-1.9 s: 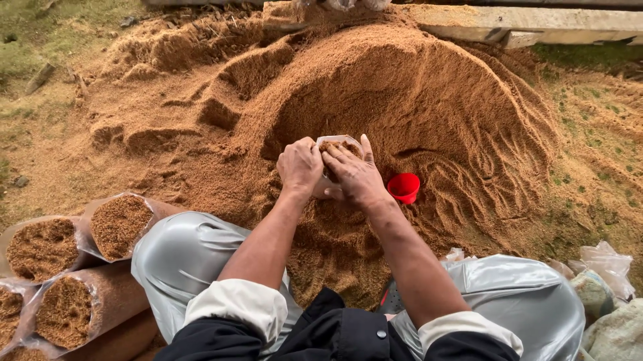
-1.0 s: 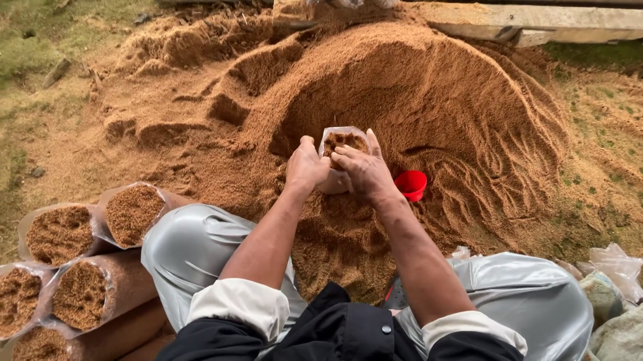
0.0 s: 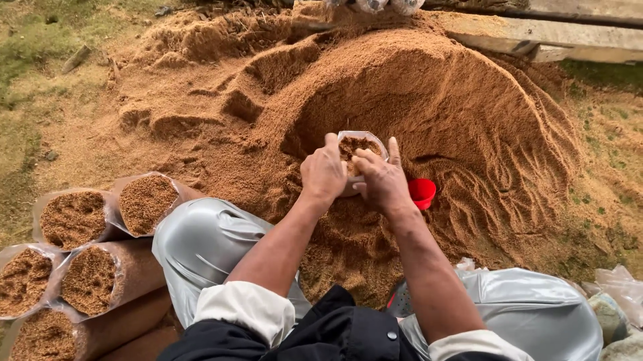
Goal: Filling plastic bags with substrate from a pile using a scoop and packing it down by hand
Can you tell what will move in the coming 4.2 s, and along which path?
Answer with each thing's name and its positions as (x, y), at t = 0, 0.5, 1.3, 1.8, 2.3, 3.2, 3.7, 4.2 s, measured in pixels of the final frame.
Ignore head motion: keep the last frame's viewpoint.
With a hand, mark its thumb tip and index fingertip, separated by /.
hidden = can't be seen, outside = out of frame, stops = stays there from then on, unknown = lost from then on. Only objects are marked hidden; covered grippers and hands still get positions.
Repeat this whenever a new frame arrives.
left hand: (338, 161)/(334, 145) (358, 162)/(353, 172) (351, 168)/(353, 177) (368, 180)/(359, 183) (368, 171)/(352, 180) (347, 145)/(333, 155) (333, 156)/(334, 161) (345, 149)/(340, 154)
right hand: (357, 186)/(356, 159) (362, 178)/(361, 172) (370, 186)/(368, 152) (378, 187)/(366, 158) (366, 176)/(367, 169) (378, 147)/(390, 153) (390, 155)/(386, 155) (381, 144)/(381, 151)

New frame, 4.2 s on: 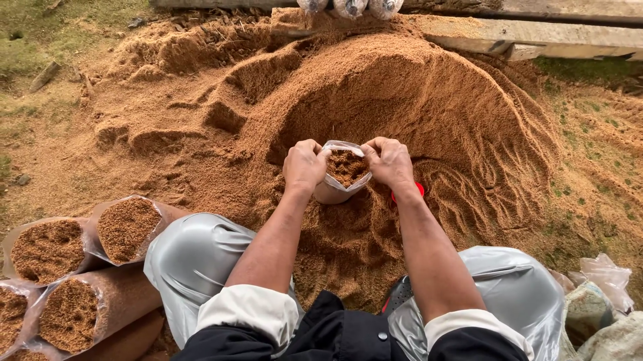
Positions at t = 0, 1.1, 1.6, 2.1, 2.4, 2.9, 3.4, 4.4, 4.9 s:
clear plastic bag of substrate: (344, 170) (346, 164) (352, 158) (357, 150) (366, 157) (366, 157) (366, 157) (346, 163) (341, 171)
red plastic funnel scoop: (418, 192) (418, 192) (418, 192) (410, 195) (409, 193) (440, 189) (397, 173) (408, 125) (349, 135)
left hand: (328, 155)/(324, 160) (321, 148)/(316, 131) (354, 175)/(350, 177) (373, 164)/(371, 154) (391, 178)/(387, 144) (350, 152)/(345, 139) (336, 151)/(336, 147) (327, 160)/(331, 137) (330, 158)/(328, 136)
right hand: (364, 147)/(364, 154) (386, 140)/(386, 126) (374, 162)/(363, 163) (411, 186)/(431, 192) (410, 196)/(419, 201) (431, 191)/(449, 193) (390, 175)/(402, 173) (427, 122)/(419, 129) (351, 154)/(370, 120)

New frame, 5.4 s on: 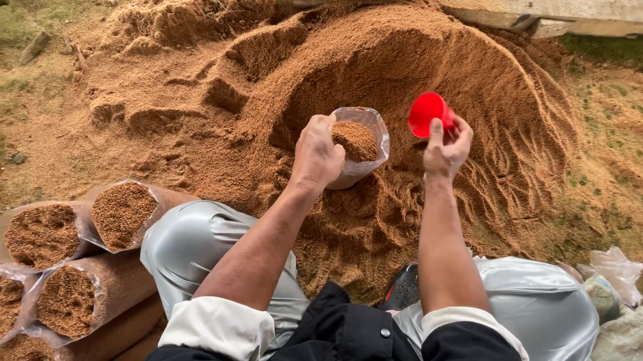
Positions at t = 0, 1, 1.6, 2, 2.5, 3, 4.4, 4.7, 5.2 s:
clear plastic bag of substrate: (357, 146) (364, 136) (362, 150) (358, 157) (362, 150) (369, 147) (349, 152) (357, 131) (357, 126)
red plastic funnel scoop: (430, 114) (404, 149) (417, 110) (380, 120) (426, 152) (416, 168) stops
left hand: (336, 150)/(334, 118) (339, 143)/(348, 123) (340, 142)/(346, 120) (340, 141)/(343, 115) (340, 141)/(348, 120) (342, 144)/(352, 122) (337, 124)/(333, 123) (336, 115)/(338, 117) (323, 141)/(313, 135)
right hand: (437, 119)/(455, 116) (411, 142)/(413, 146) (431, 106)/(431, 108) (371, 143)/(394, 112) (447, 153)/(444, 158) (432, 138)/(454, 134) (346, 199)/(346, 147) (347, 190)/(340, 142) (360, 185)/(332, 137)

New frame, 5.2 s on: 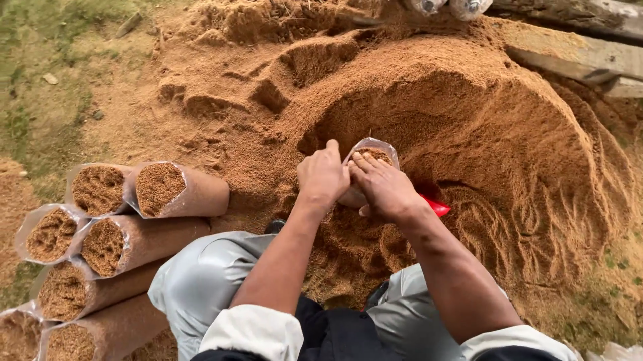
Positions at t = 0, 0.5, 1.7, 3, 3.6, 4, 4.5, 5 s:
left hand: (341, 167)/(334, 158) (336, 175)/(326, 155) (334, 179)/(321, 147) (392, 179)/(400, 179) (389, 160)/(391, 164) (387, 168)/(390, 171) (388, 193)/(388, 194) (377, 175)/(381, 183)
right hand: (366, 218)/(351, 165) (352, 207)/(343, 169) (336, 172)/(338, 175) (417, 167)/(411, 167) (408, 173)/(410, 176) (416, 173)/(414, 177) (418, 171)/(415, 166) (422, 174)/(420, 169)

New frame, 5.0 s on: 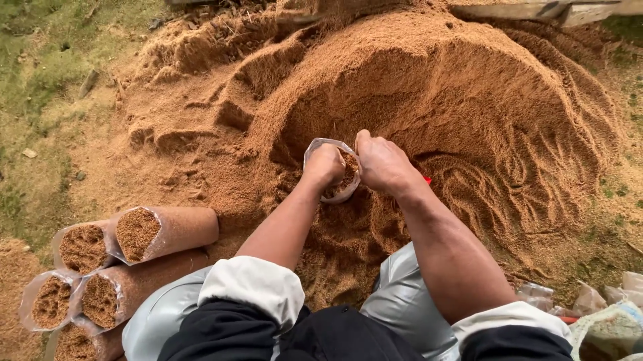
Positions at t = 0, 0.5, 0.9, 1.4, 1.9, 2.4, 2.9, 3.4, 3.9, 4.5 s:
red plastic funnel scoop: (427, 180) (427, 180) (427, 180) (404, 181) (513, 164) (502, 135) (452, 131) (408, 135) (356, 134) (323, 155)
left hand: (336, 168)/(343, 175) (336, 179)/(349, 166) (285, 160)/(297, 149) (276, 180)/(284, 166) (277, 183)/(281, 165) (279, 181)/(284, 164) (292, 181)/(292, 164) (310, 167)/(313, 155) (303, 164)/(317, 147) (306, 173)/(317, 144)
right hand: (366, 158)/(365, 154) (365, 151)/(366, 145) (462, 155)/(460, 155) (411, 171)/(421, 183) (512, 170)/(526, 168) (488, 131)/(509, 134) (442, 145)/(454, 124) (414, 139)/(411, 133) (368, 137)/(373, 125) (343, 172)/(339, 153)

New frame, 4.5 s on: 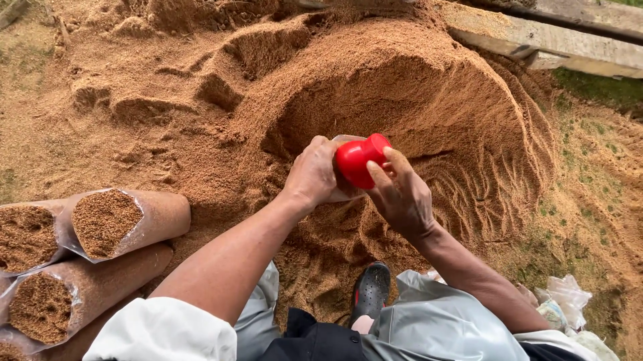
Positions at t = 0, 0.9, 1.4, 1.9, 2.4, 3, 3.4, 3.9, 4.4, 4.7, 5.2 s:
clear plastic bag of substrate: (343, 170) (353, 168) (349, 165) (348, 167) (350, 166) (348, 165) (349, 165) (349, 168) (349, 168) (357, 171) (353, 173)
red plastic funnel scoop: (362, 160) (406, 206) stops
left hand: (339, 177)/(354, 148) (331, 162)/(322, 165) (322, 160)/(326, 168) (321, 168)/(324, 174) (321, 166)/(324, 176) (329, 167)/(325, 176) (331, 178)/(330, 184) (330, 182)/(332, 190) (329, 182)/(327, 193) (342, 178)/(334, 190) (381, 185)/(387, 184)
right hand: (367, 180)/(373, 161) (427, 176)/(444, 160) (349, 219)/(334, 161) (359, 211)/(349, 157) (354, 213)/(343, 160) (370, 206)/(357, 182) (367, 185)/(357, 184) (347, 179)/(338, 187) (356, 170)/(353, 177) (376, 163)/(396, 155) (395, 175)/(392, 182)

